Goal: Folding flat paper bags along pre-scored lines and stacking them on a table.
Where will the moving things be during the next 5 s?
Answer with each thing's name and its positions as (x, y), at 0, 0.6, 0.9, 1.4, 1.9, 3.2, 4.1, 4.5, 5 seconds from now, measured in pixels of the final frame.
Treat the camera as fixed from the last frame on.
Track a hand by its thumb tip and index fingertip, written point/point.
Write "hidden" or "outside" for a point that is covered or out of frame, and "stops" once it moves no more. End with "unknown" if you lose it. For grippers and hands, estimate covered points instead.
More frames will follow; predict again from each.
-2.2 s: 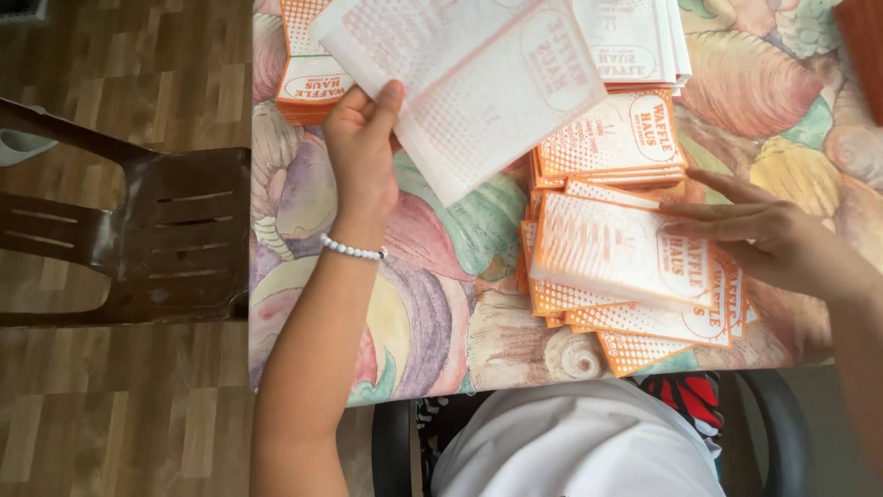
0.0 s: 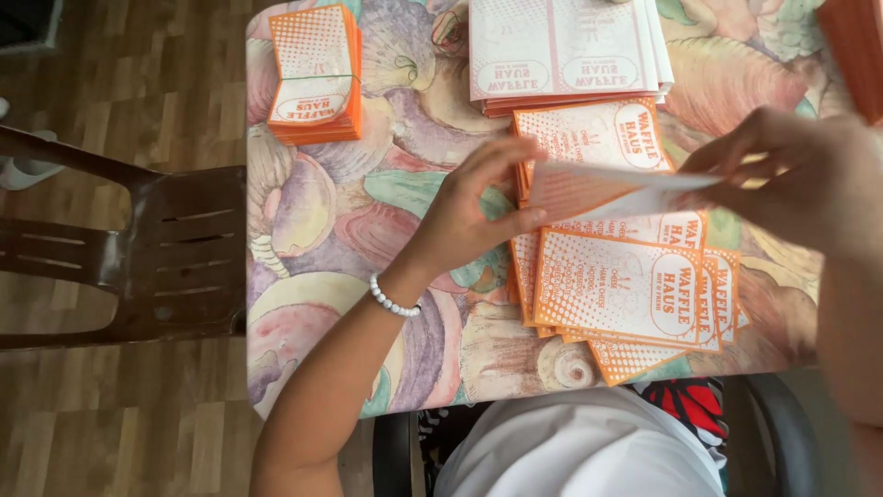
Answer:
Waffle Haus paper bag: (621, 189) (617, 182) (663, 176) hidden hidden hidden hidden hidden hidden
Waffle Haus paper bag: hidden hidden (518, 184) (585, 145) (666, 192) hidden hidden hidden hidden
Waffle Haus paper bag: hidden hidden hidden hidden hidden (857, 62) (625, 199) (649, 217) (637, 248)
left hand: (533, 212)/(538, 152) (518, 177)/(518, 180) (490, 156)/(483, 174) (488, 153)/(462, 183) (514, 175)/(513, 181) (545, 202)/(560, 183) (542, 197)/(542, 188) (541, 197)/(510, 214) (439, 125)/(438, 128)
right hand: (695, 178)/(727, 176) (694, 154)/(710, 111) (757, 163)/(770, 142) (758, 242)/(755, 166) (738, 158)/(749, 149) (841, 204)/(835, 153) (676, 187)/(698, 150) (720, 208)/(727, 194) (737, 265)/(697, 231)

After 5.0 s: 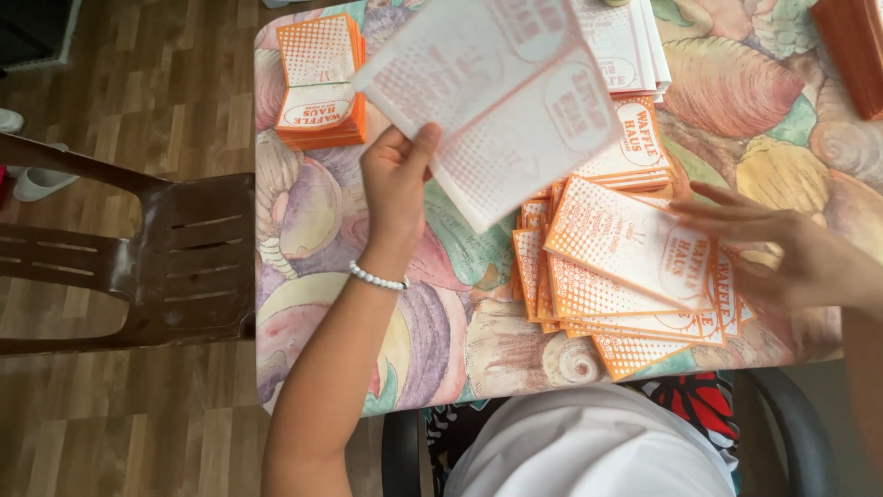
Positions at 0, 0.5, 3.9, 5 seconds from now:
Waffle Haus paper bag: (490, 97) (640, 212) (627, 277) hidden
Waffle Haus paper bag: hidden hidden (663, 151) (661, 307)
left hand: (437, 128)/(436, 131) (554, 201)/(543, 209) (544, 197)/(522, 129) (433, 128)/(425, 150)
right hand: (734, 259)/(693, 226) (727, 188)/(753, 155) (745, 140)/(756, 146) unknown

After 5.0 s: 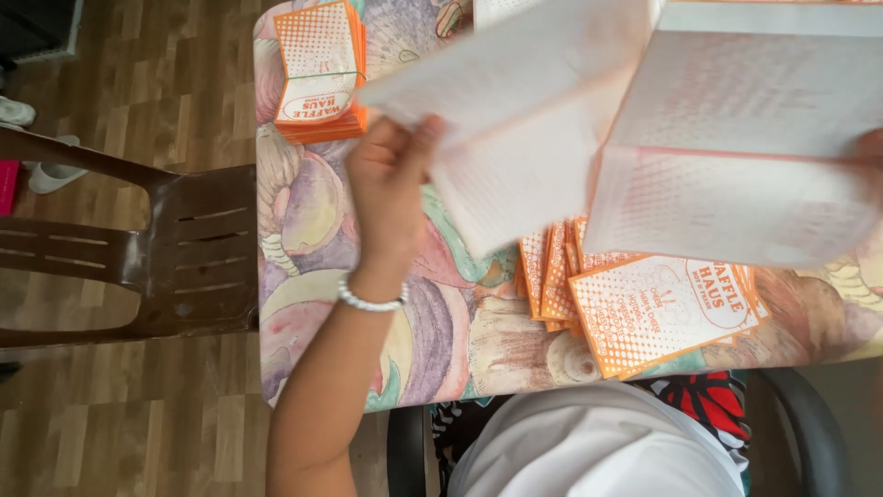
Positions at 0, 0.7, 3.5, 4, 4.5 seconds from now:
bunch of folded orange paper bags: (635, 293) (635, 293) (635, 293) (635, 293) (679, 217)
Waffle Haus paper bag: (510, 117) (677, 237) (650, 403) (724, 410) (703, 389)
left hand: (433, 122)/(426, 145) (557, 200)/(571, 173) (611, 318)/(629, 321) (590, 366)/(625, 379) (646, 378)/(632, 379)

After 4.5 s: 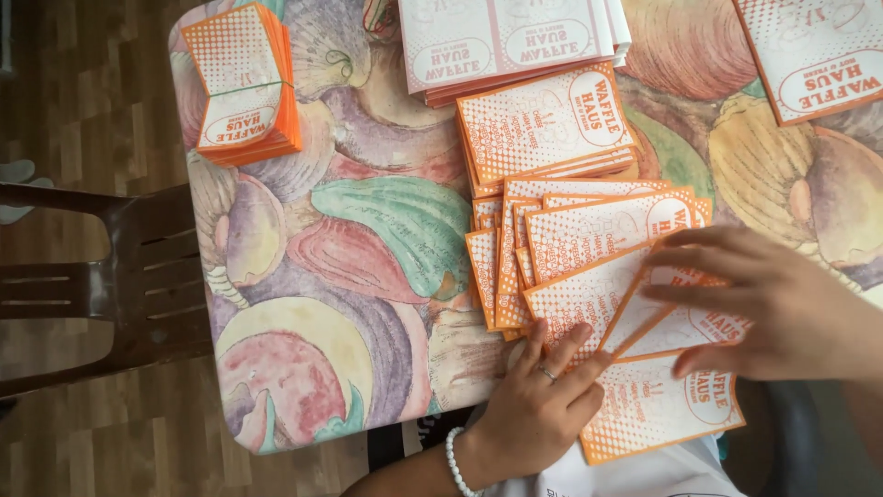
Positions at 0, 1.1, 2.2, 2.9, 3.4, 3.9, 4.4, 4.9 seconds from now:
bunch of folded orange paper bags: (586, 269) (579, 290) (579, 294) (580, 275) (574, 291) (584, 317) (591, 298) (599, 308)
left hand: (601, 393)/(590, 391) (620, 422)/(546, 362) (531, 358)/(527, 295) (563, 337)/(501, 253) (551, 346)/(477, 226) (567, 343)/(518, 244) (603, 344)/(534, 260) (599, 342)/(534, 278)
right hand: (678, 367)/(645, 286) (635, 290)/(642, 274) (583, 260)/(548, 195) (599, 330)/(635, 213) (610, 307)/(678, 163) (617, 352)/(694, 176) (781, 379)/(722, 137) (838, 382)/(706, 153)

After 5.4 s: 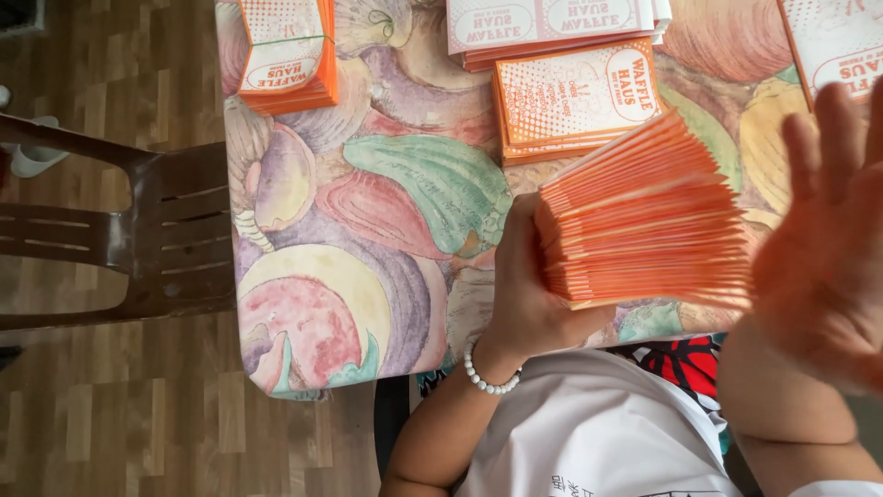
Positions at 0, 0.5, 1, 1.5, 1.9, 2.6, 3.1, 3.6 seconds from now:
bunch of folded orange paper bags: (642, 221) (649, 230) (607, 248) (555, 283) (525, 275) (525, 285) stops
left hand: (613, 287)/(558, 237) (635, 278)/(578, 230) (592, 278)/(569, 230) (534, 280)/(531, 284) (498, 277)/(494, 247) (506, 287)/(502, 262) stops
right hand: outside/(847, 154) (816, 249)/(716, 146) (624, 272)/(630, 243) (623, 272)/(622, 265) (624, 238)/(641, 181) (617, 240)/(622, 229) (599, 272)/(597, 227) (628, 228)/(651, 181)

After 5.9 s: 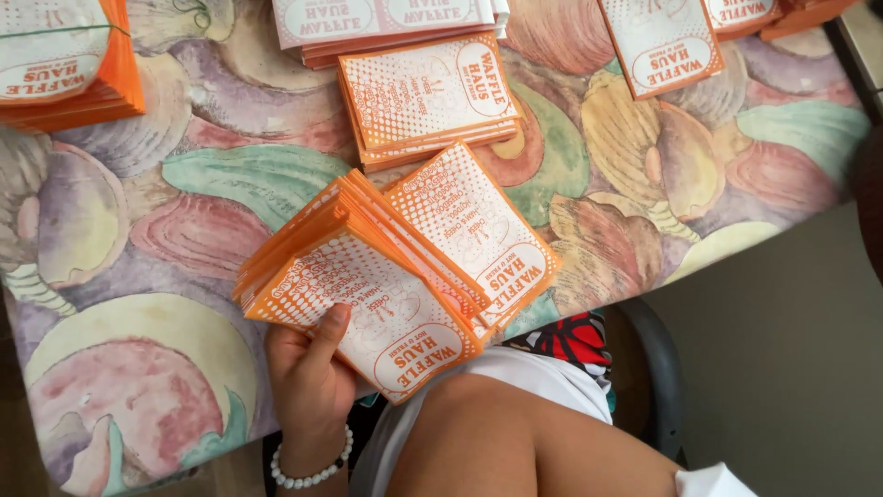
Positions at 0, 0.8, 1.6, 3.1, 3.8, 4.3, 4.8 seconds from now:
bunch of folded orange paper bags: (366, 290) (406, 290) (403, 284) (413, 271) (410, 276) stops
left hand: (342, 307)/(328, 270) (388, 292)/(373, 265) (376, 288)/(371, 260) (388, 272)/(380, 246) (388, 276)/(379, 246) stops
right hand: outside/(423, 447) (458, 253)/(469, 237) (488, 229)/(496, 177) (489, 220)/(496, 147) (489, 232)/(495, 158) (500, 189)/(525, 133) (517, 190)/(534, 127)

